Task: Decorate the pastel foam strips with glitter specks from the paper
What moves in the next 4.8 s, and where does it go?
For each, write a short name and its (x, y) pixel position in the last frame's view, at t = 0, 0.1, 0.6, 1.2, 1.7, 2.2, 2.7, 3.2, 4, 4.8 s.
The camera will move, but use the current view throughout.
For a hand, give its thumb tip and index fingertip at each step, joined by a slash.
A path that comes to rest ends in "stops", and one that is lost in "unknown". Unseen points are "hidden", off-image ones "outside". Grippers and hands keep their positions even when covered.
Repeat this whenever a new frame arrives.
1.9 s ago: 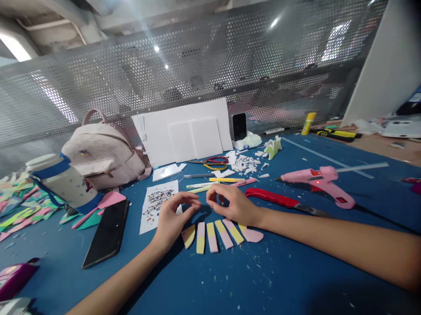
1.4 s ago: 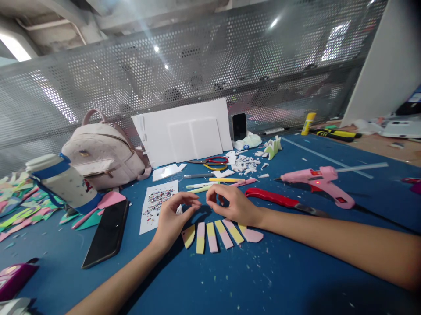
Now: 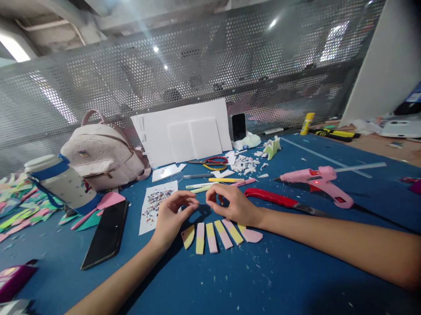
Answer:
left hand: (197, 204)/(195, 196) (197, 204)/(195, 197) (198, 205)/(196, 198) (198, 204)/(196, 197) (199, 208)/(200, 202) (202, 211)/(197, 204) (202, 211)/(201, 205) (217, 245)/(239, 252) (200, 208)/(201, 194) (200, 209)/(199, 204)
right hand: (210, 202)/(210, 203) (209, 202)/(210, 203) (209, 202)/(209, 204) (209, 203)/(209, 204) (209, 204)/(208, 206) (207, 211)/(203, 212) (209, 206)/(207, 207) (211, 199)/(210, 199) (211, 199)/(207, 200) (206, 207)/(204, 206)

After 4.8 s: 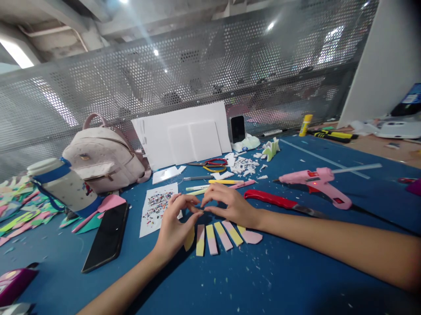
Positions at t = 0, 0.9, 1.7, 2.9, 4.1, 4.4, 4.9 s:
tiny glitter speck: hidden hidden (152, 190) (198, 211) stops
left hand: (200, 211)/(199, 206) (148, 196)/(149, 198) (153, 191)/(152, 193) (197, 211)/(195, 203) (195, 209)/(194, 193) stops

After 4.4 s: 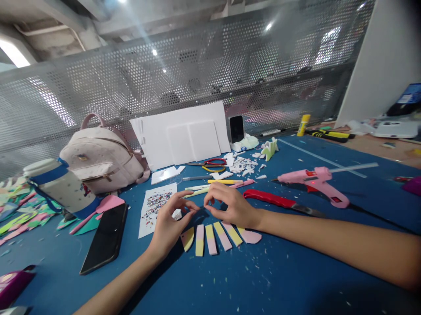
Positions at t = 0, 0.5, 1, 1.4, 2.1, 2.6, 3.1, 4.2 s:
left hand: (195, 210)/(194, 193) (194, 210)/(195, 195) (195, 209)/(194, 197) (193, 210)/(195, 198) (193, 211)/(197, 200) (194, 211)/(197, 210) (195, 212)/(198, 215) (197, 213)/(199, 216)

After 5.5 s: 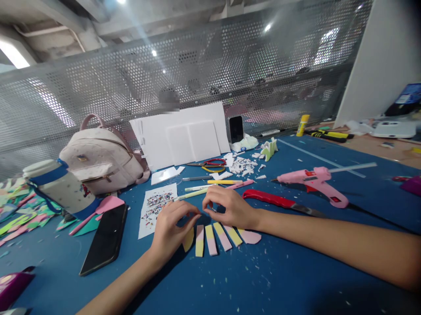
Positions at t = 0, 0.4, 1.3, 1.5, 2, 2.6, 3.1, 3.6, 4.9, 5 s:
left hand: (199, 214)/(199, 215) (199, 214)/(200, 215) (202, 215)/(198, 223) (203, 215)/(198, 224) (200, 215)/(199, 220) (204, 225)/(207, 229) (207, 229)/(211, 235) (207, 230)/(209, 235) (200, 218)/(204, 222) (198, 216)/(202, 219)

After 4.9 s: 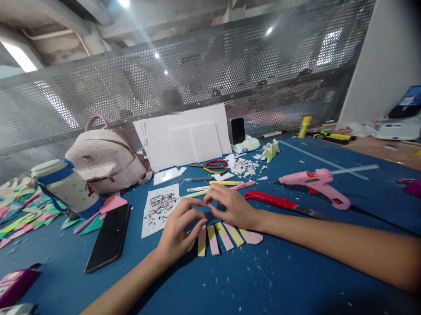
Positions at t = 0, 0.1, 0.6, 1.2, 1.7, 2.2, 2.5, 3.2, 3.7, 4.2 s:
left hand: (203, 219)/(207, 222) (201, 216)/(204, 219) (200, 211)/(201, 217) (201, 213)/(202, 219) (200, 213)/(204, 216) (203, 218)/(207, 222) (201, 215)/(205, 218) (172, 210)/(172, 214) (173, 213)/(174, 217) (178, 205)/(177, 208)
right hand: (211, 204)/(208, 206) (211, 204)/(207, 206) (207, 212)/(206, 211) (207, 212)/(207, 212) stops

